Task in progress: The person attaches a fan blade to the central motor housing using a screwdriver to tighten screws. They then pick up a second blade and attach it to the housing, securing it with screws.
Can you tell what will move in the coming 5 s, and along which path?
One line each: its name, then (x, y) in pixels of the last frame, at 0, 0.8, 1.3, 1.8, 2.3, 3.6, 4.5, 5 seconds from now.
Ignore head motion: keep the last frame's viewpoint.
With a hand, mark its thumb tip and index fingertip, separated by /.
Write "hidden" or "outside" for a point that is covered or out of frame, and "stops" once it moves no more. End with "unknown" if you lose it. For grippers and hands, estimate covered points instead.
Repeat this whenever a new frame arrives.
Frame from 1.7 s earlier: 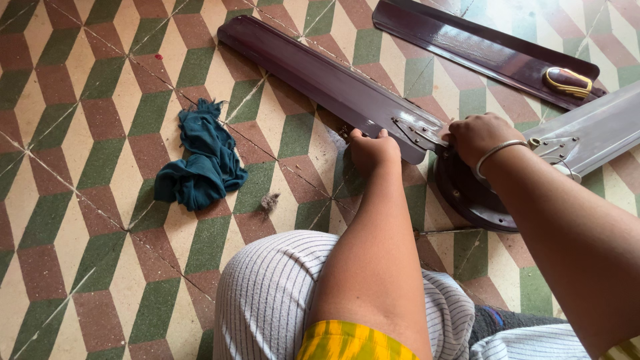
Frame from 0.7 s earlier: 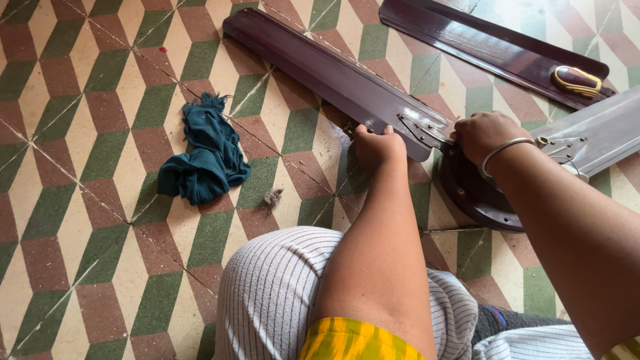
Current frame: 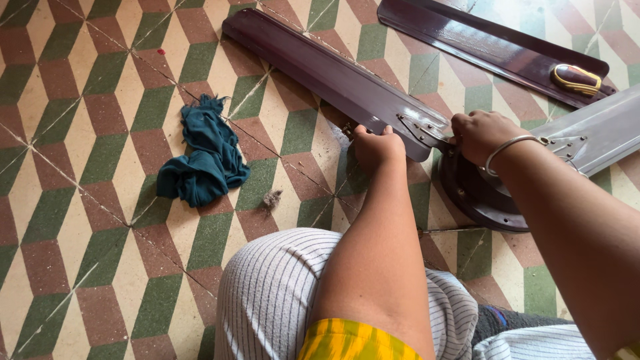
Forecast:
green-handled screwdriver: (428, 231) (428, 231) (428, 231) (428, 231) (428, 231) (411, 108) (347, 178) (392, 158)
ceiling fan motor housing with blade: (495, 183) (495, 183) (495, 183) (495, 183) (492, 185) (479, 188) (487, 204) (491, 217)
maroon fan blade: (330, 81) (333, 77) (333, 80) (333, 86) (331, 92) (352, 105) (326, 130) (346, 131)
left hand: (387, 128)/(365, 130) (393, 127)/(369, 127) (390, 127)/(367, 129) (390, 132)/(367, 131) (390, 144)/(370, 142) (416, 51)/(401, 82) (358, 173)/(353, 166) (414, 139)/(382, 148)
right hand: (454, 136)/(460, 132) (462, 139)/(467, 138) (460, 140)/(465, 137) (452, 121)/(462, 115) (489, 177)/(537, 144) (465, 176)/(509, 162) (492, 200)/(517, 193) (485, 210)/(523, 203)

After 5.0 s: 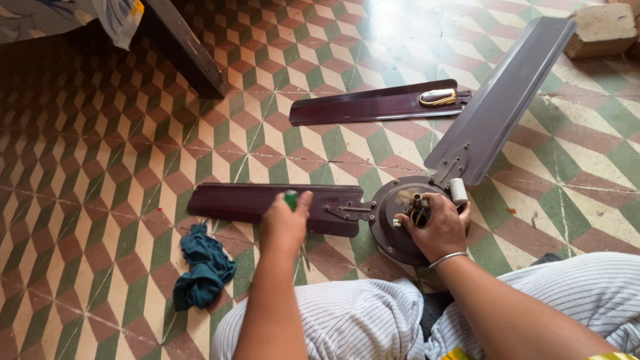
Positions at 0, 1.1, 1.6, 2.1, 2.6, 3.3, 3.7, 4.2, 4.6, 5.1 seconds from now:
green-handled screwdriver: (295, 215) (332, 184) (344, 187) (341, 187) (344, 187) (351, 189) (351, 187) (352, 188) (356, 181) (379, 181)
left hand: (308, 195)/(296, 208) (348, 173)/(326, 171) (359, 188)/(343, 170) (363, 185)/(333, 174) (365, 185)/(336, 174) (370, 186)/(342, 174) (371, 186)/(344, 175) (372, 188)/(344, 175) (372, 183)/(347, 172) (383, 200)/(373, 173)

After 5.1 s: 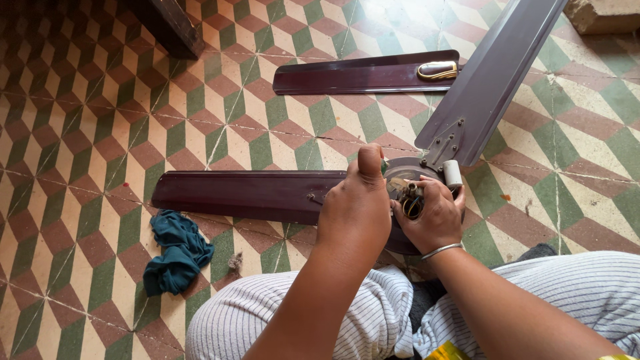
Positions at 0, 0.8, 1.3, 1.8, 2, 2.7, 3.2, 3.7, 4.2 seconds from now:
green-handled screwdriver: (380, 168) (374, 183) (341, 181) (342, 180) (343, 177) (335, 189) (336, 174) (342, 172) (346, 208)
left hand: (382, 188)/(372, 158) (377, 195)/(370, 175) (363, 177)/(331, 156) (360, 174)/(332, 168) (357, 174)/(335, 163) (356, 182)/(325, 191) (354, 168)/(326, 151) (355, 169)/(330, 158) (352, 221)/(354, 217)
right hand: (393, 206)/(419, 185) (386, 209)/(402, 188) (393, 194)/(417, 178) (401, 203)/(424, 186) (404, 200)/(428, 185) (397, 201)/(419, 184) (398, 202)/(418, 185) (398, 202)/(421, 185) (397, 212)/(412, 187)

